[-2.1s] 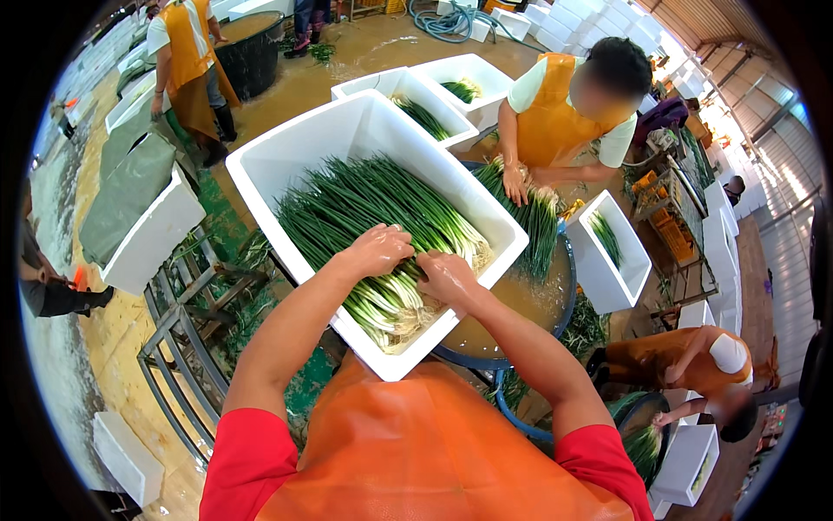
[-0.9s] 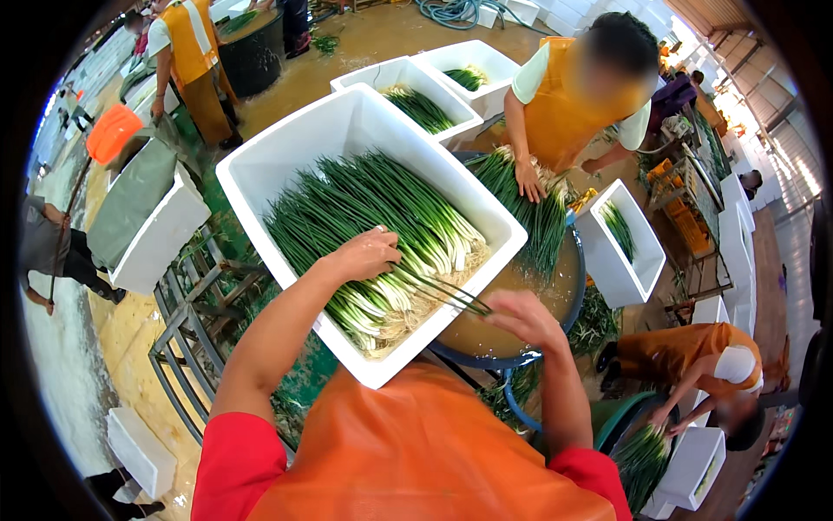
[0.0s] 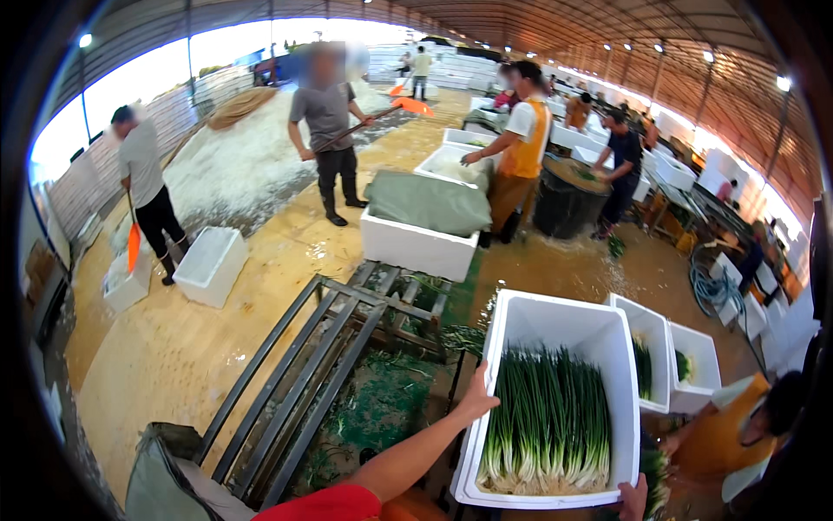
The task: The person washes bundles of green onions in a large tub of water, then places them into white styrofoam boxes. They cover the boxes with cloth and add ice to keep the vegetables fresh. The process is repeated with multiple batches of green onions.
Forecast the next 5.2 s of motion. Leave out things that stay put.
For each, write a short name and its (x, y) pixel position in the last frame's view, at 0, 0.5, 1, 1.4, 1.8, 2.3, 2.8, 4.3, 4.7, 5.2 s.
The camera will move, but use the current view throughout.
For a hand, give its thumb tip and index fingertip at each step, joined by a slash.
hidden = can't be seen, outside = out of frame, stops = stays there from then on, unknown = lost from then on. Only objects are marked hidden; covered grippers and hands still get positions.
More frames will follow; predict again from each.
white styrofoam box of green onions: (553, 397) (388, 375) (229, 408) (212, 424) stops
white styrofoam box of green onions: (640, 354) (640, 354) (640, 354) (640, 354) (640, 354) (640, 354) (622, 346) (340, 330) (294, 330) (294, 330)
gray-green woven cloth sheet: (163, 479) (163, 479) (163, 479) (163, 479) (163, 479) (163, 479) (163, 479) (163, 479) (163, 479) outside
left hand: (495, 401)/(484, 361) (329, 393)/(312, 365) (193, 446)/(176, 437) (352, 387)/(356, 380) (361, 358)/(359, 360) (520, 319)/(519, 318) (602, 305)/(601, 294) (291, 398)/(278, 396) (205, 509)/(191, 507) outside
right hand: (619, 484)/(635, 470) (481, 441)/(489, 429) (326, 425)/(325, 429) (510, 424)/(506, 426) (493, 505)/(488, 509) (643, 354)/(637, 350) (576, 383)/(591, 391) (420, 330)/(415, 324) (382, 317)/(370, 297) (384, 312)/(375, 297)

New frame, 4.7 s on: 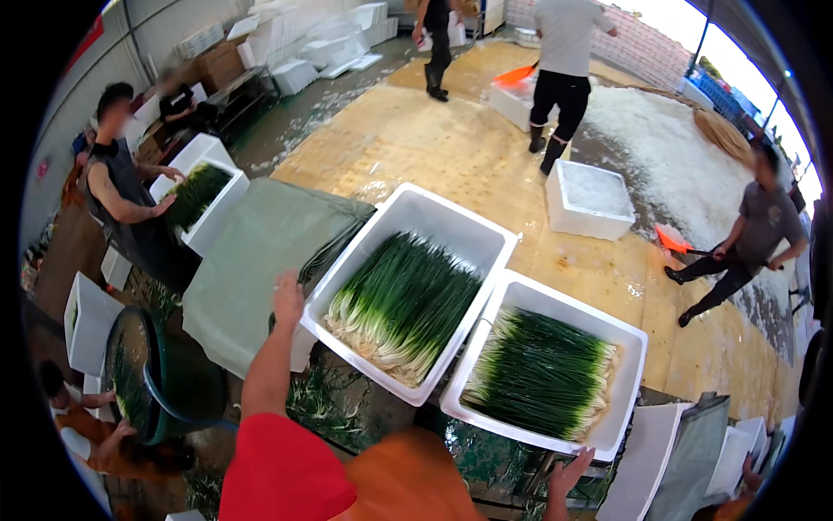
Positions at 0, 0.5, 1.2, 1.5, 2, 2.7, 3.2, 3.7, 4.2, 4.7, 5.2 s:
gray-green woven cloth sheet: (267, 267) (261, 260) (241, 270) (257, 277) (303, 337) (506, 361) (528, 345) (555, 343) (547, 366) (560, 365) (558, 379)
gray-green woven cloth sheet: hidden hidden hidden hidden (270, 327) (270, 327) (270, 327) (270, 327) (270, 327) (251, 349) (235, 309)
left hand: (299, 288)/(294, 271) (261, 289)/(259, 291) (229, 322)/(225, 328) (204, 377)/(202, 382) (187, 385)/(174, 368) (286, 299)/(274, 285) (477, 287)/(482, 271) (499, 302)/(503, 284) (386, 396)/(391, 395) (214, 400)/(213, 397) (174, 312)/(173, 312)
right hand: (565, 463)/(589, 446) (572, 458)/(589, 442) (337, 355)/(334, 347) (301, 298)/(303, 291) (398, 376)/(392, 371) (602, 456)/(620, 434) (599, 305)/(602, 294) (611, 357)/(628, 340) (451, 456)/(430, 436) (491, 446)/(491, 433) (492, 480)/(485, 471)

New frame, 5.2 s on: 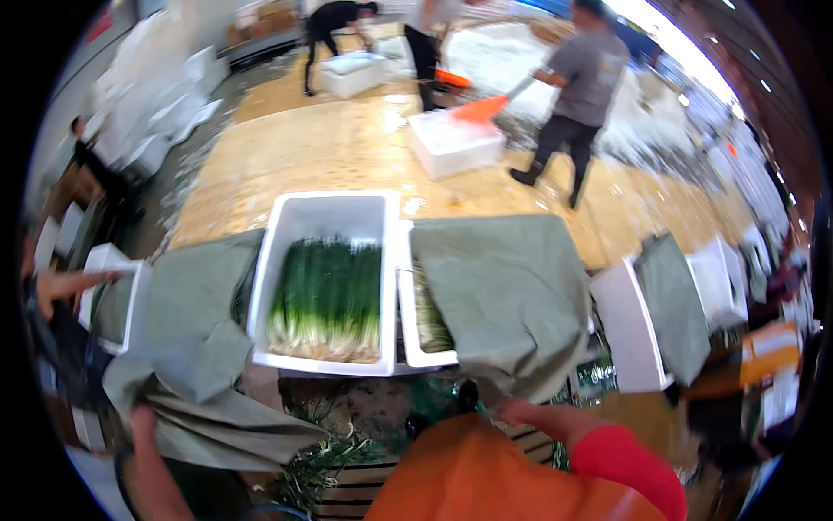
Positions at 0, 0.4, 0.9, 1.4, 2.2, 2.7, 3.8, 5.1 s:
gray-green woven cloth sheet: (505, 300) (505, 290) (501, 290) (504, 286) (499, 316) (490, 318) (486, 347) (486, 347)
gray-green woven cloth sheet: (195, 384) (204, 344) stops
left hand: (149, 415)/(148, 416) (402, 380)/(397, 368) (414, 351)/(408, 335) (411, 355)/(399, 349) (387, 341)/(385, 333) (394, 338)/(397, 333) (392, 386)/(385, 370) (338, 353)/(338, 346)
right hand: (505, 420)/(493, 415) (567, 352)/(576, 345) (571, 335)/(576, 331) (562, 327)/(570, 335) (560, 332)/(565, 337) (559, 330)/(568, 320) (485, 326)/(483, 301) (467, 290)/(474, 265)

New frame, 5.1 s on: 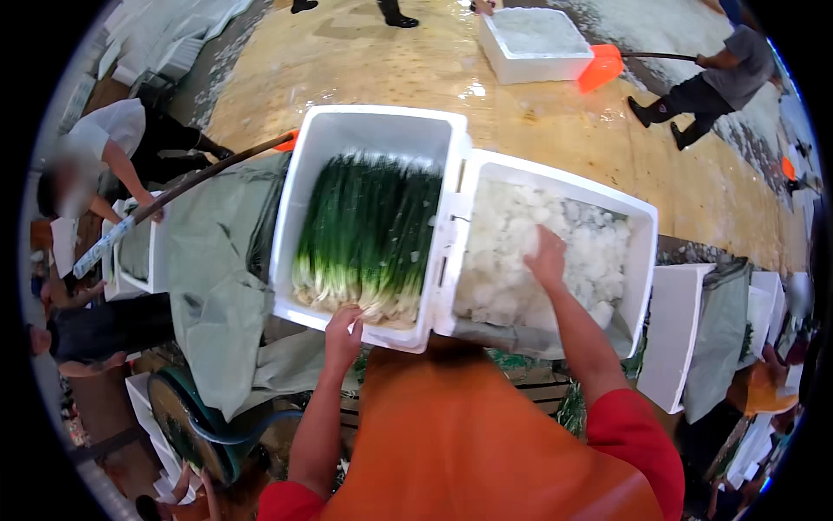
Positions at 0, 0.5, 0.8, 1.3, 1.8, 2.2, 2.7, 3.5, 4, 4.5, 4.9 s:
left hand: (367, 319)/(368, 311) (315, 275)/(305, 262) (326, 270)/(313, 259) (326, 273)/(322, 270) (328, 276)/(323, 271) (333, 278)/(320, 269) (330, 276)/(321, 270) (328, 276)/(317, 271) (329, 276)/(318, 271) (334, 276)/(327, 268) (332, 270)/(326, 265)
right hand: (528, 254)/(545, 227) (430, 289)/(439, 272) (347, 293)/(371, 284) (339, 304)/(351, 307) (336, 299)/(347, 300) (383, 306)/(395, 311) (383, 298)/(409, 299) (379, 297)/(391, 297) (365, 287)/(401, 273) (350, 287)/(380, 286) (352, 283)/(385, 294)

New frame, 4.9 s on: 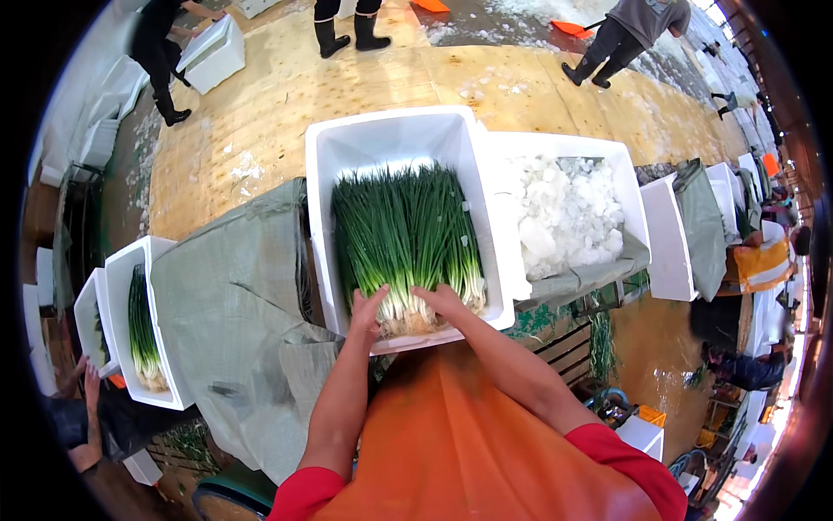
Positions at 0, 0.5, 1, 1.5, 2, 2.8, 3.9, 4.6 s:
bunch of green onions: (397, 250) (402, 252) (399, 248) (394, 250) (395, 247) (433, 278) (534, 505) (522, 496)
left hand: (386, 286)/(364, 289) (388, 289)/(368, 288) (393, 288)/(364, 287) (386, 282)/(384, 284) (379, 276)/(404, 284) (429, 329)/(431, 317) (530, 496)/(537, 478) (520, 492)/(517, 479)
right hand: (413, 290)/(437, 293) (440, 294)/(450, 289) (416, 288)/(443, 284) (409, 287)/(407, 296) (402, 281)/(394, 293) (426, 347)/(418, 349) (508, 503)/(501, 501) (498, 501)/(491, 491)

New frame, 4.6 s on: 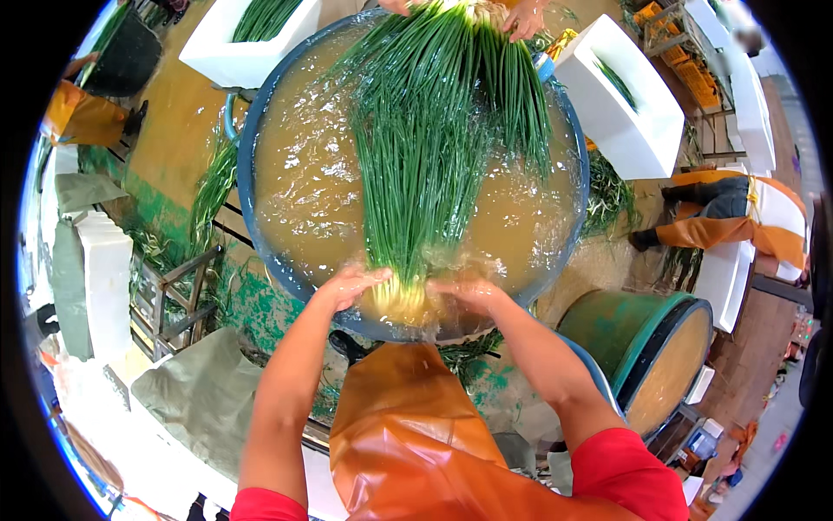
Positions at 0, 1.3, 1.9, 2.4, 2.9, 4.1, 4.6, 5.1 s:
bunch of green onions: (410, 215) (412, 212) (410, 203) (402, 229) (298, 387) (201, 450) (194, 452) (199, 445)
left hand: (389, 274)/(384, 258) (374, 244)/(374, 236) (396, 260)/(390, 246) (383, 244)/(388, 245) (288, 421)/(289, 398) (217, 470)/(222, 462) (220, 458)/(217, 472) (226, 452)/(222, 464)
right hand: (431, 289)/(432, 275) (441, 261)/(473, 248) (421, 267)/(434, 248) (408, 262)/(392, 263) (317, 413)/(317, 401) (210, 477)/(213, 469) (212, 466)/(212, 468) (220, 456)/(218, 463)

